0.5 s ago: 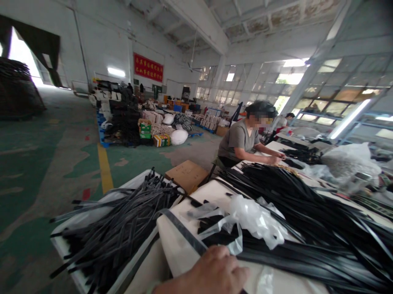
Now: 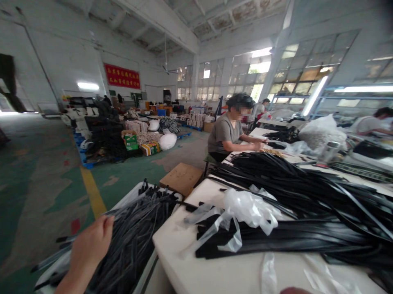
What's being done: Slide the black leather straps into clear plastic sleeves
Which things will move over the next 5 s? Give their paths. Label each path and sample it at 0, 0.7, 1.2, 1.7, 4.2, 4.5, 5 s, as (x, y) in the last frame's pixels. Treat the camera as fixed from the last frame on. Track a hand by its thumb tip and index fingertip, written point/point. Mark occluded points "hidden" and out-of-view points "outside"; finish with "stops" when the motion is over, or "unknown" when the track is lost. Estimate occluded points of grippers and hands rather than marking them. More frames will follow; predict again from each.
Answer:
clear plastic sleeve: (268, 274) (268, 267) (268, 263) (262, 265) (203, 289) (248, 282) (256, 290)
left hand: (109, 221)/(108, 227) (235, 261)/(249, 254) (236, 249)/(241, 244) (252, 280)/(270, 274) (233, 268)/(225, 270) (290, 275)/(273, 277) (293, 279)/(280, 257)

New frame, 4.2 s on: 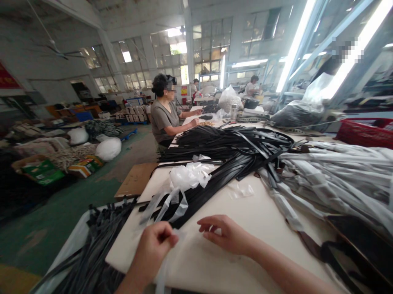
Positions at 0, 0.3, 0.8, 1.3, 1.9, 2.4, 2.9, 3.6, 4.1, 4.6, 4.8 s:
clear plastic sleeve: (165, 265) (200, 230) (208, 229) (208, 232) (190, 237) (179, 240) (180, 235) (173, 236) (174, 237) stops
black leather strap: hidden hidden hidden hidden hidden (198, 225) (224, 202) (228, 198) stops
left hand: (179, 232)/(174, 238) (215, 208)/(207, 216) (217, 209)/(211, 200) (219, 214)/(208, 207) (193, 221)/(186, 212) (182, 217)/(176, 211) stops
right hand: (206, 235)/(197, 225) (214, 213)/(210, 215) (214, 211)/(219, 216) (212, 222)/(212, 223) (202, 226)/(196, 204) (205, 227)/(204, 221) (220, 212)/(217, 214) (226, 206)/(221, 207) stops

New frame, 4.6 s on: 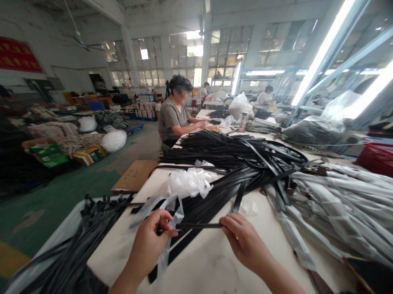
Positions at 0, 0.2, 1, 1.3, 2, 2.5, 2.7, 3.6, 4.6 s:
clear plastic sleeve: (164, 256) (164, 256) outside (190, 247) (170, 255) (161, 268) outside outside outside
black leather strap: (231, 217) (231, 216) (238, 211) (233, 215) (237, 212) (241, 218) (238, 250) outside outside
left hand: (174, 230)/(170, 222) (174, 230)/(170, 222) (186, 240)/(194, 234) (192, 243)/(199, 237) (182, 255)/(182, 243) (180, 268)/(177, 262) (149, 273)/(157, 274) outside outside
right hand: (225, 228)/(220, 229) (226, 227)/(221, 228) (225, 241)/(221, 242) (214, 249)/(214, 247) (218, 242)/(216, 242) (216, 250)/(210, 246) (208, 280)/(205, 277) outside outside

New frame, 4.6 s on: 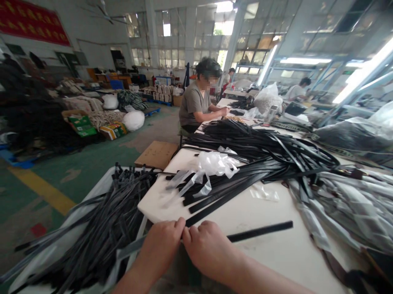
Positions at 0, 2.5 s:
clear plastic sleeve: (128, 252) (79, 220)
black leather strap: (183, 235) (90, 216)
left hand: (172, 230)/(177, 234) (94, 228)/(104, 220)
right hand: (193, 242)/(191, 241) (173, 196)/(177, 186)

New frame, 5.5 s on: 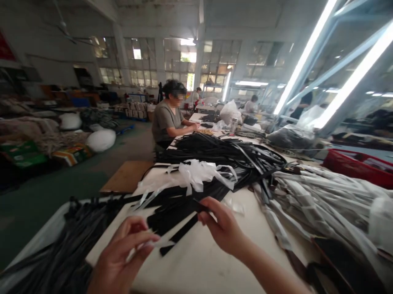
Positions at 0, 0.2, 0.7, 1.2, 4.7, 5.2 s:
clear plastic sleeve: hidden (163, 265) (174, 269) (180, 272) hidden hidden
black leather strap: (215, 211) (220, 209) (227, 207) (228, 211) (215, 257) (186, 274)
right hand: (201, 212)/(198, 215) (193, 245)/(196, 232) (198, 232)/(207, 241) (199, 255)/(197, 238) (179, 284)/(184, 289) (189, 286)/(200, 284)

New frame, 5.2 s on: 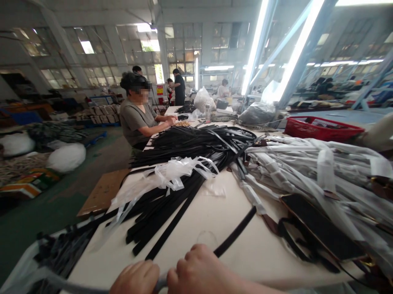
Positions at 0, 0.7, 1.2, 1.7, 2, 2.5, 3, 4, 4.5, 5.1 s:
clear plastic sleeve: hidden (115, 276) (115, 272) outside outside hidden hidden hidden hidden hidden
black leather strap: (169, 279) (146, 269) (136, 268) outside outside hidden hidden hidden hidden hidden
right hand: (174, 290)/(184, 284) (193, 265)/(193, 264) (187, 265)/(191, 271) (157, 283)/(167, 283) (155, 278)/(155, 257) unknown

